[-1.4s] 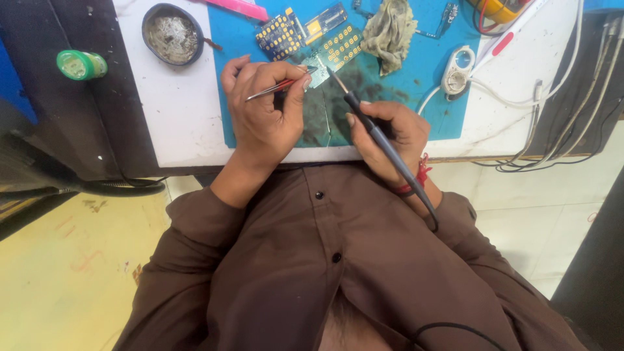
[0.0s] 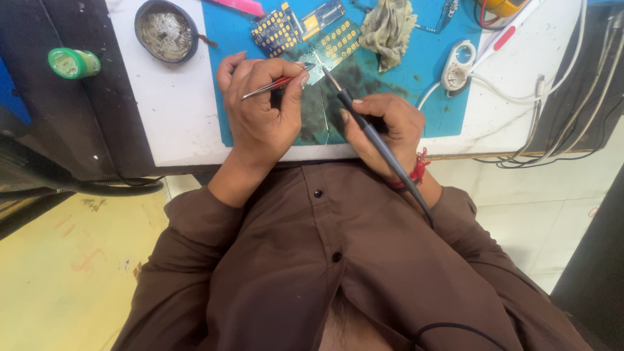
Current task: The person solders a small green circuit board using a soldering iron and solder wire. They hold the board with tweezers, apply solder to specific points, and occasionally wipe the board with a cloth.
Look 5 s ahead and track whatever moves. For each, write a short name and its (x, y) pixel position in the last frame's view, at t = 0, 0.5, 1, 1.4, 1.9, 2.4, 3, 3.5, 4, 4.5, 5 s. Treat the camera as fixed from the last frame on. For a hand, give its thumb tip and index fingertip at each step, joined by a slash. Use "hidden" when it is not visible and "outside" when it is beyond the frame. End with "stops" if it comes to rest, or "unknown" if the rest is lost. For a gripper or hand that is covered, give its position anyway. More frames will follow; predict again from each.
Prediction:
soldering iron with grey-black handle: (375, 139) (375, 139) (377, 137) (377, 138) (378, 137) (376, 138) (407, 126) (427, 126) (441, 155) (415, 171) (415, 165)
red and silver tweezers: (273, 85) (273, 85) (274, 85) (275, 84) (274, 84) (276, 85) (273, 109) (347, 220) (251, 171) (253, 157) (255, 145)
left hand: (305, 74)/(296, 74) (305, 75)/(296, 73) (305, 74)/(296, 74) (306, 74)/(297, 74) (305, 74)/(296, 74) (305, 77)/(296, 74) (307, 95)/(298, 93) (354, 233)/(376, 239) (256, 168)/(284, 182) (286, 137)/(280, 114) (288, 129)/(280, 105)
right hand: (347, 113)/(359, 105) (347, 113)/(360, 105) (348, 113)/(361, 103) (348, 112)/(362, 104) (349, 113)/(361, 102) (348, 113)/(361, 105) (376, 97)/(394, 73) (431, 70)/(463, 51) (436, 135)/(437, 90) (382, 143)/(385, 139) (383, 134)/(382, 127)

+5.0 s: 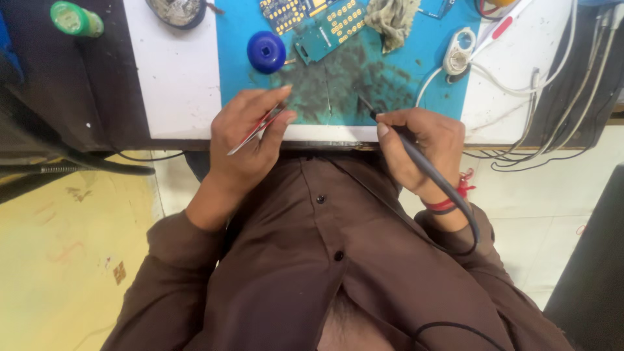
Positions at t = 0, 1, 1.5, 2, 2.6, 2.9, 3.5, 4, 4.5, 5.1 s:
soldering iron with grey-black handle: (417, 156) (411, 141) (404, 126) (396, 120) (380, 116) (376, 118) stops
red and silver tweezers: (257, 128) (294, 88) (291, 86) (285, 86) (283, 83) (286, 80) stops
left hand: (292, 114)/(286, 87) (322, 71)/(318, 48) (320, 67)/(316, 48) (315, 64)/(313, 52) (312, 61)/(312, 52) stops
right hand: (386, 124)/(386, 118) (381, 109)/(381, 104) (378, 102)/(390, 90) (370, 91)/(383, 87) (353, 90)/(365, 82) (350, 93)/(359, 85) (349, 93)/(357, 84) stops

